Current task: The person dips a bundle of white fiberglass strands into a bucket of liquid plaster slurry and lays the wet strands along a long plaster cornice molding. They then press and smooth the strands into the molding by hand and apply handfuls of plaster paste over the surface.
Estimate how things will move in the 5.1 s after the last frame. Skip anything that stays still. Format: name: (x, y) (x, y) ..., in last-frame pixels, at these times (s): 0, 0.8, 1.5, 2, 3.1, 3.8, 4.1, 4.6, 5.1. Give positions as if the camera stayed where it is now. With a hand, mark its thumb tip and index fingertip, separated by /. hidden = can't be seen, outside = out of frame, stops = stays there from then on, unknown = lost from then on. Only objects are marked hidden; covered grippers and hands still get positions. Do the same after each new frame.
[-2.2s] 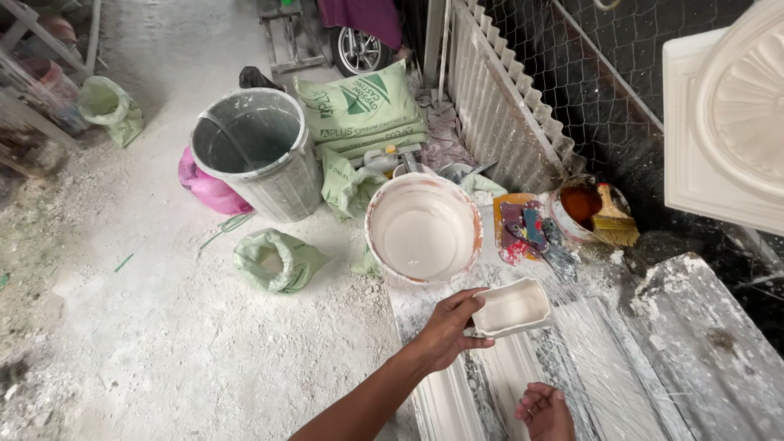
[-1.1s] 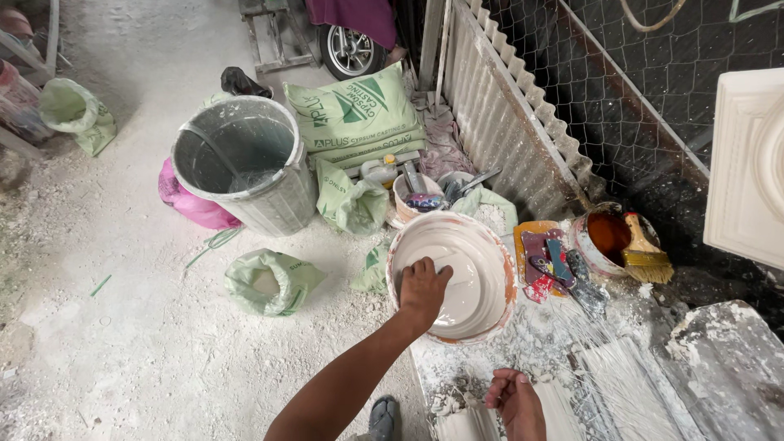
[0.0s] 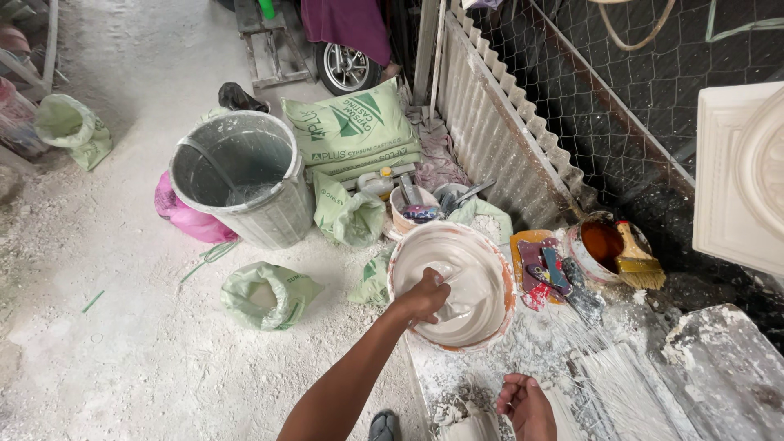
plaster-coated rectangular plastic scoop: (459, 294) (451, 278) (449, 280) (517, 305) (619, 374) outside outside outside outside
left hand: (447, 289)/(438, 281) (429, 283)/(432, 275) (426, 287)/(428, 276) (486, 312)/(491, 295) (603, 360)/(604, 349) (661, 427)/(665, 409) outside outside outside
right hand: (534, 375)/(506, 374) (532, 390)/(507, 388) (518, 383)/(494, 382) outside outside outside outside unknown

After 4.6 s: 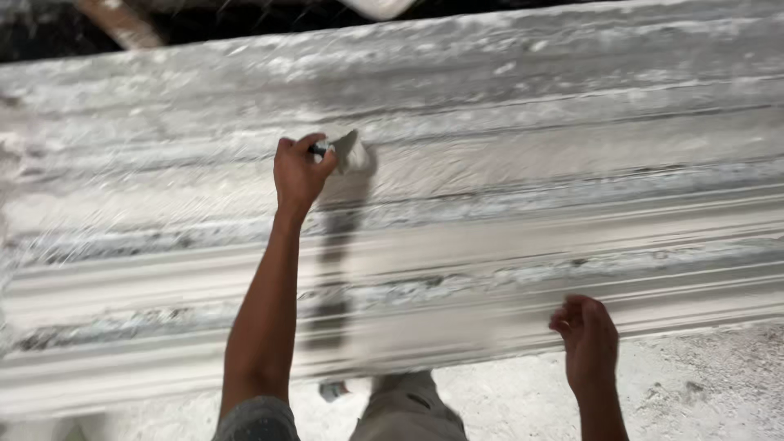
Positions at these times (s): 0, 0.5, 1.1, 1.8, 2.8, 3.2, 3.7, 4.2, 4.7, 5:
plaster-coated rectangular plastic scoop: (344, 151) (581, 118) outside outside outside (774, 118) (585, 199) (315, 188) (106, 200) outside
left hand: (332, 153)/(323, 138) (551, 142)/(542, 121) (781, 121)/outside outside outside (731, 152)/(727, 129) (562, 214)/(531, 197) (363, 199)/(338, 181) (160, 198)/(134, 181) outside
right hand: (592, 305)/(572, 301) (737, 256)/(710, 254) outside outside outside outside (581, 231)/(574, 223) (431, 220)/(423, 220) (297, 207)/(290, 203) (161, 217)/(147, 183)

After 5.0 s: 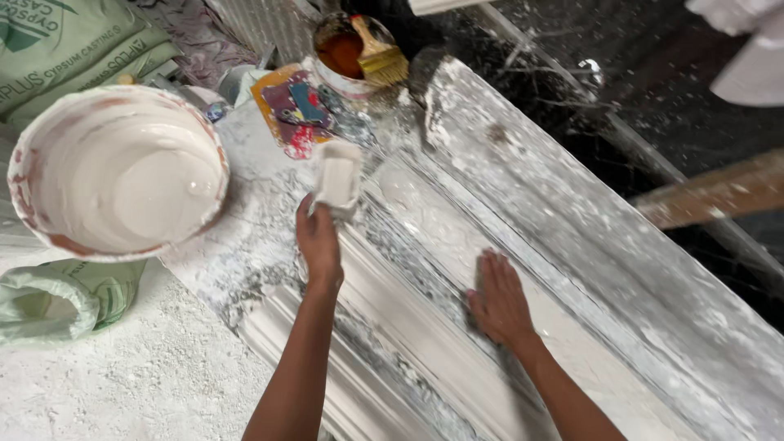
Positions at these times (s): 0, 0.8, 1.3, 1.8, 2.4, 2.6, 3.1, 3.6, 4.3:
plaster-coated rectangular plastic scoop: (337, 178) (258, 188) stops
left hand: (321, 203)/(313, 192) (342, 249)/(315, 238) (390, 248)/(364, 224) (375, 249)/(352, 222) outside outside outside outside outside
right hand: (470, 290)/(485, 255) (387, 210)/(391, 175) (389, 193)/(391, 160) (470, 278)/(467, 242) outside/(639, 402) outside outside outside outside

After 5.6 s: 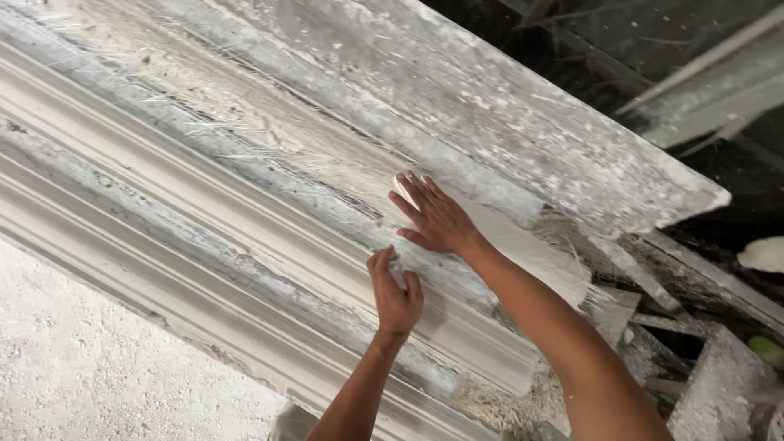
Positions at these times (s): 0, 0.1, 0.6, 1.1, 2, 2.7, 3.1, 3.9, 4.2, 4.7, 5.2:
left hand: (404, 271)/(387, 245) (376, 260)/(357, 233) (140, 121)/(104, 87) outside outside outside outside outside outside outside outside
right hand: (397, 232)/(391, 191) (374, 219)/(368, 175) (231, 132)/(222, 90) (76, 37)/outside outside outside outside outside outside outside outside

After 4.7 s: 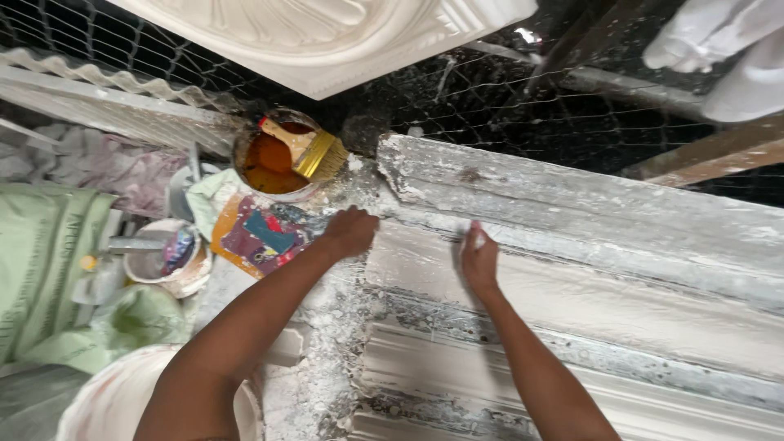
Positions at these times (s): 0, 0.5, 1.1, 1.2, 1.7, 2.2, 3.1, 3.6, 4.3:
left hand: (361, 236)/(368, 232) (350, 223)/(381, 218) (403, 238)/(436, 230) (429, 244)/(460, 233) (563, 272)/(591, 265) (704, 301)/(725, 294) outside outside outside
right hand: (470, 219)/(459, 237) (549, 296)/(546, 276) (573, 304)/(578, 283) (583, 308)/(591, 287) (646, 322)/(663, 299) outside outside outside outside

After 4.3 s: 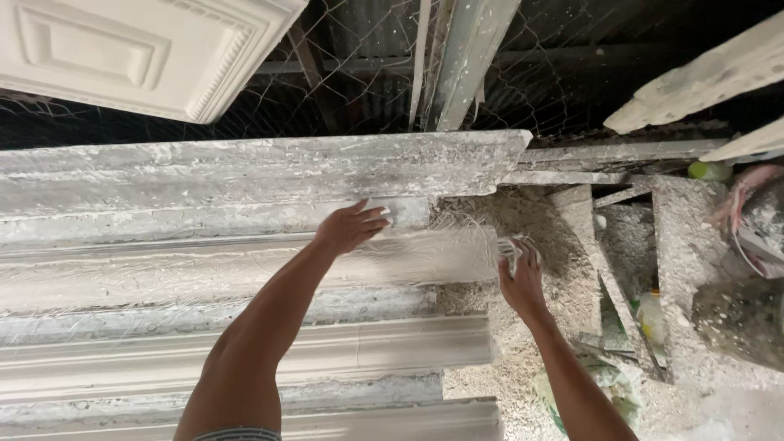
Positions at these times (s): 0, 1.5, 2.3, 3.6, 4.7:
left hand: (344, 235)/(380, 230) (338, 272)/(341, 271) (328, 243)/(366, 234) (506, 285)/(502, 253) (471, 262)/(473, 260)
right hand: (499, 254)/(511, 235) (466, 237)/(465, 233) (487, 250)/(483, 245) (511, 226)/(507, 231) (483, 264)/(475, 242)

